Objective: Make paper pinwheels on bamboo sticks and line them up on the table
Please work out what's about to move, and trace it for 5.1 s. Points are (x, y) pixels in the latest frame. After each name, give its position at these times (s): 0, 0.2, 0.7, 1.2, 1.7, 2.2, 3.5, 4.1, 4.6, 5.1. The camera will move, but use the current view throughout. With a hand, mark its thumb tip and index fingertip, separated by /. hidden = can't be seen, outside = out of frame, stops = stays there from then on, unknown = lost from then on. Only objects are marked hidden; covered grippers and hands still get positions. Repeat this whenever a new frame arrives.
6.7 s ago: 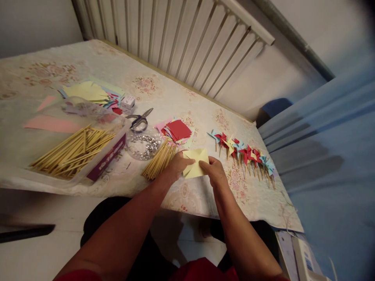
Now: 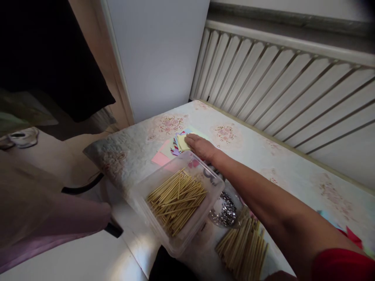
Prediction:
yellow paper square: (183, 142) (192, 138) stops
red paper square: hidden (261, 198) (261, 198) (268, 196) (267, 195) (268, 195) (300, 195) (315, 205) (315, 247) outside
right hand: (188, 145)/(183, 142) (207, 140)/(199, 132) (291, 204)/(284, 197) (270, 212)/(271, 197) (270, 212)/(268, 197) (272, 210)/(269, 197) (325, 204)/(310, 197) (334, 213)/(326, 213) (335, 268)/(324, 255) outside

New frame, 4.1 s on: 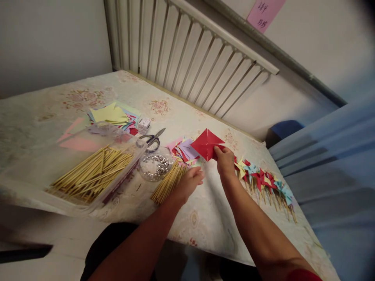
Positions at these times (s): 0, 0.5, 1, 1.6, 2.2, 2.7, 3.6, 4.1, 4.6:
red paper square: (207, 145) (202, 167) (212, 184) (219, 194) (229, 190) (233, 190) (225, 191) stops
left hand: (204, 173)/(204, 170) (201, 166)/(202, 163) (214, 183)/(213, 178) (218, 190)/(219, 186) (217, 182)/(216, 173) (215, 191)/(221, 187) (217, 187)/(213, 187) stops
right hand: (215, 146)/(213, 148) (210, 173)/(208, 170) (220, 183)/(217, 182) (225, 194)/(220, 188) (229, 189)/(229, 184) (232, 189)/(233, 183) (223, 193)/(223, 185) stops

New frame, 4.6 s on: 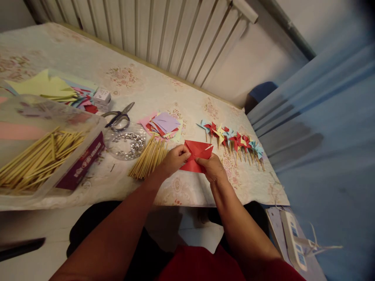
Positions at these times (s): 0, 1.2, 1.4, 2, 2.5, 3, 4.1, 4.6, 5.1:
left hand: (190, 154)/(187, 157) (188, 152)/(185, 156) (189, 152)/(185, 156) (188, 152)/(185, 156) (187, 152)/(185, 156) (191, 152)/(188, 148) (190, 156)/(192, 152) stops
right hand: (195, 158)/(196, 153) (192, 159)/(192, 155) (192, 159)/(192, 155) (190, 159)/(191, 154) (191, 157)/(191, 153) (194, 156)/(195, 151) (199, 162)/(202, 154) (198, 167)/(193, 160) (198, 168)/(191, 162)

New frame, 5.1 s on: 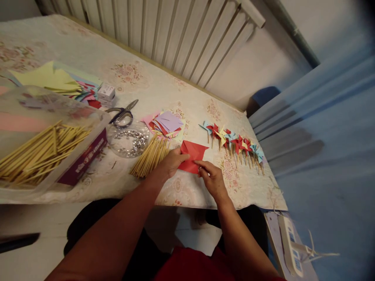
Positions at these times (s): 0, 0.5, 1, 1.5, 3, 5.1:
red paper square: (193, 157) (194, 158) (193, 155) (193, 155) (195, 157) (197, 168)
right hand: (201, 169)/(193, 162) (198, 171)/(193, 167) (195, 164)/(194, 170) (194, 162)/(196, 168) (195, 162)/(198, 169) (196, 169)/(196, 169)

